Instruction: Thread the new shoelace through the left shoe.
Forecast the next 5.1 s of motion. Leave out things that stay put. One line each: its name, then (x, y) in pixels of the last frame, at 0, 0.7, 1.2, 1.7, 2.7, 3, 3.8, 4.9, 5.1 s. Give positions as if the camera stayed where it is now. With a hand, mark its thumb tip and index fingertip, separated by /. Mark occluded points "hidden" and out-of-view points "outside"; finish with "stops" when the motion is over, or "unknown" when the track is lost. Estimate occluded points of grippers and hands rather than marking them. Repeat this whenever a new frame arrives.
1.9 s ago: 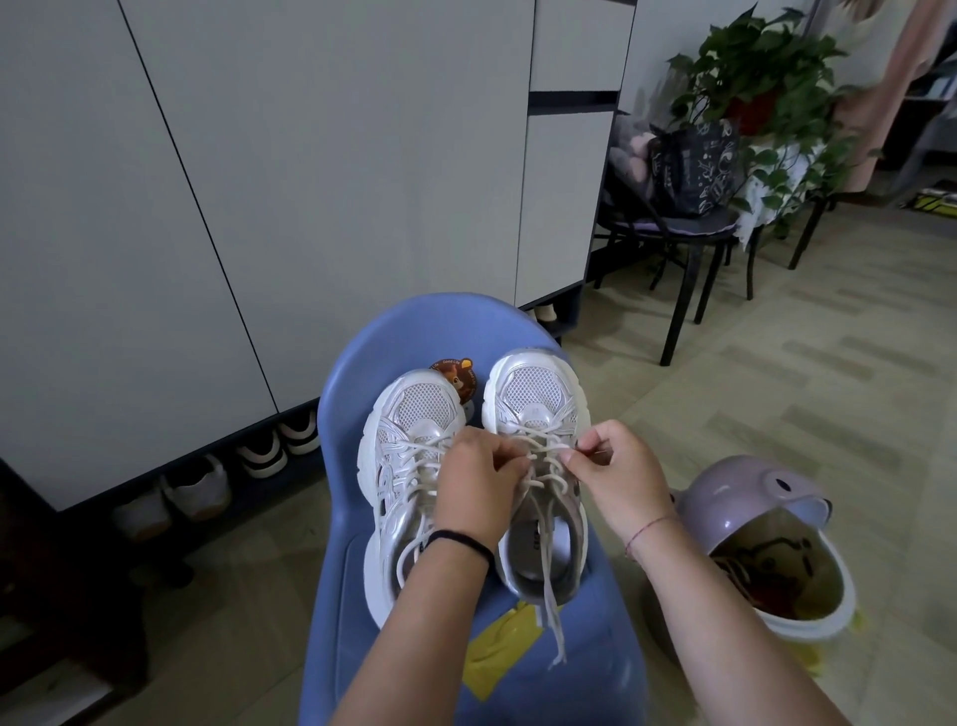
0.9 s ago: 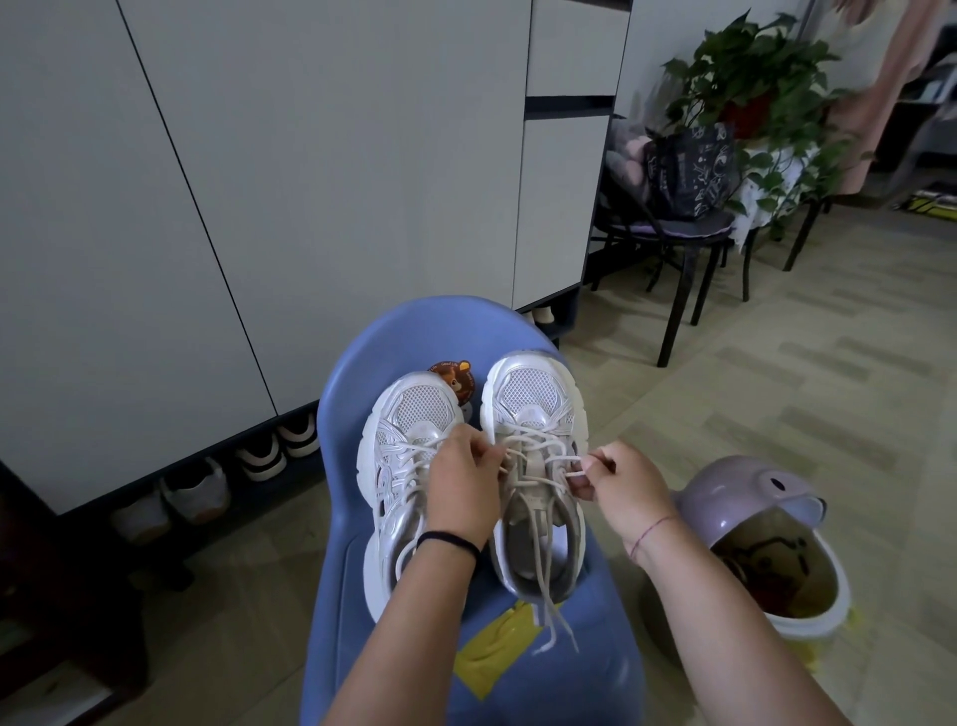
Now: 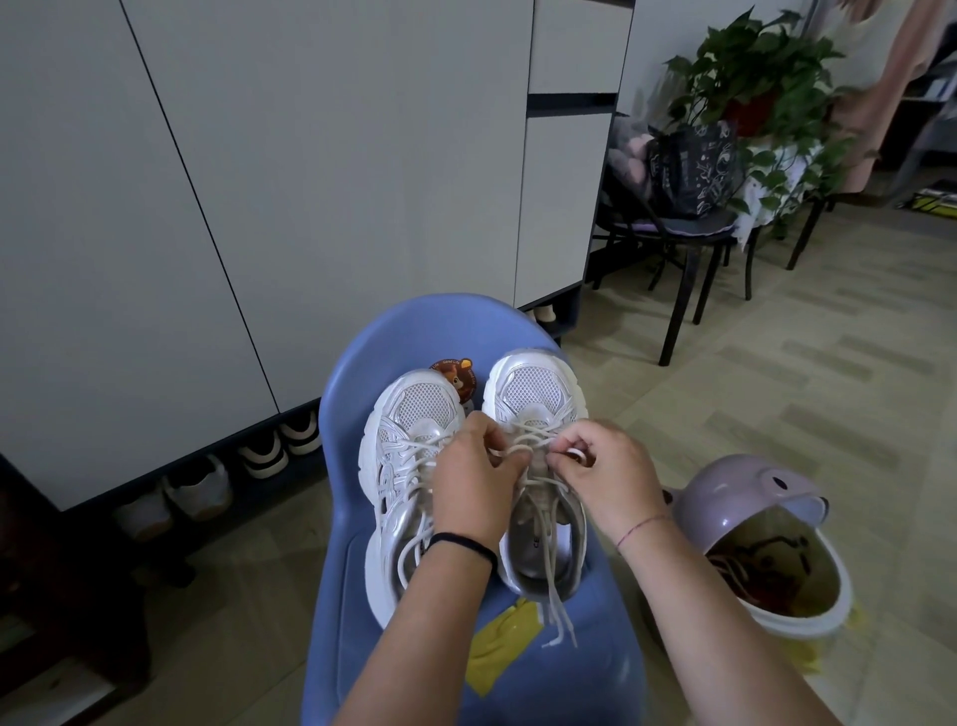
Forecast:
left hand: (526, 447)/(507, 447) (525, 439)/(532, 432) (492, 442)/(500, 451) (489, 449)/(509, 461) (520, 450)/(510, 455) (536, 485)/(540, 466) (509, 466)/(510, 468) (514, 457)/(510, 458) (533, 468)/(524, 461)
right hand: (545, 455)/(550, 456) (559, 445)/(558, 451) (576, 447)/(573, 462) (595, 446)/(585, 459) (574, 457)/(595, 463) (546, 482)/(541, 472) (563, 471)/(565, 475) (578, 455)/(572, 461) (545, 475)/(549, 469)

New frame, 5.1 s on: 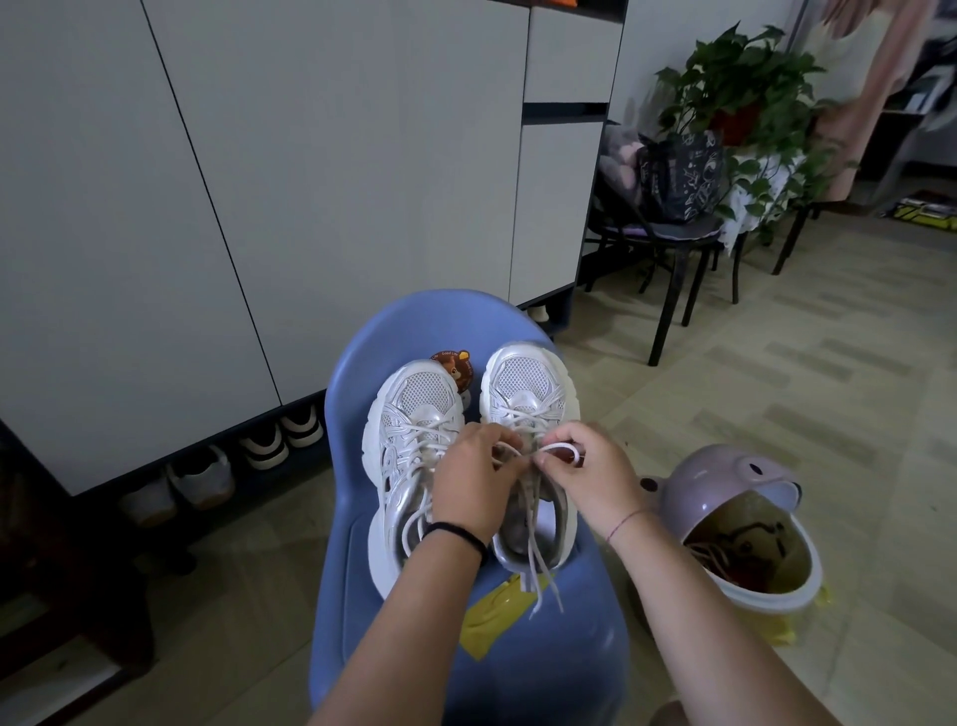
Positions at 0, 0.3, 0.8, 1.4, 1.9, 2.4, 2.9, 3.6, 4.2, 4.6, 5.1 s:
white shoelace: (532, 452) (533, 450) (533, 454) (526, 460) (527, 462) (528, 464) (524, 464) (529, 475) (521, 469) stops
left hand: (526, 449)/(518, 443) (503, 432)/(499, 443) (522, 470)/(511, 445) (515, 492)/(519, 504) (509, 486)/(526, 513) (533, 499)/(535, 507) (539, 510)/(536, 511) (534, 599)/(528, 594) (515, 483)/(538, 507) (530, 516)/(539, 534) (509, 511)/(532, 538)
right hand: (537, 456)/(540, 450) (557, 442)/(561, 449) (560, 452)/(567, 449) (536, 498)/(533, 512) (518, 504)/(525, 511) (545, 475)/(539, 494) (534, 483)/(550, 485) (546, 482)/(557, 490) (530, 486)/(548, 489) (536, 489)/(558, 494) (529, 487)/(547, 495)

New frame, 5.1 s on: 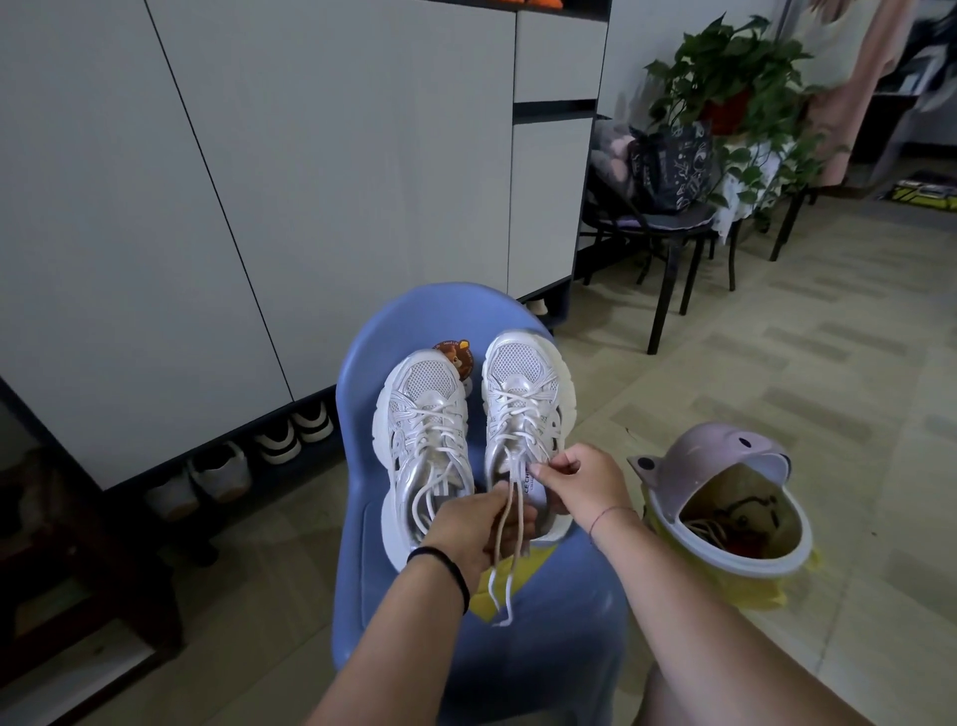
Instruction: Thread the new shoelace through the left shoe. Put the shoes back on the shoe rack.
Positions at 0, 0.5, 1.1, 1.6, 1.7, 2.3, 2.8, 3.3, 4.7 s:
left hand: (510, 483)/(532, 506) (542, 510)/(538, 522) (513, 468)/(511, 466) (512, 472)/(508, 467) (509, 470)/(509, 467) (499, 455)/(511, 459) (502, 450)/(507, 458) (517, 477)/(520, 487) (429, 470)/(393, 467)
right hand: (529, 463)/(546, 470) (515, 486)/(519, 488) (528, 462)/(531, 467) (541, 455)/(535, 464) (538, 477)/(526, 468) (520, 470)/(514, 459) (521, 457)/(513, 444) (537, 490)/(532, 482) (524, 465)/(577, 405)

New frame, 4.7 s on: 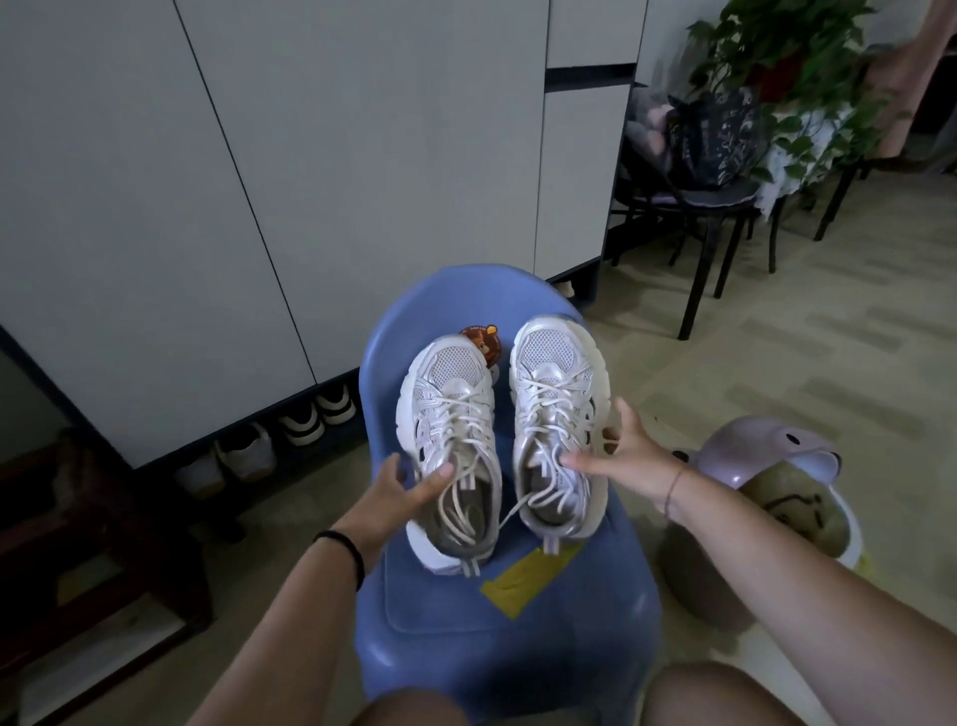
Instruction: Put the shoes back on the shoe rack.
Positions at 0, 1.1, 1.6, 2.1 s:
white and silver sneaker: (559, 430) (370, 443) outside outside
white and silver sneaker: (450, 454) (250, 485) outside outside
white shoelace: (549, 434) (370, 422) outside outside
left hand: (454, 461)/(416, 456) (234, 508)/(209, 467) outside outside
right hand: (555, 459)/(611, 396) (386, 483)/(404, 397) outside outside

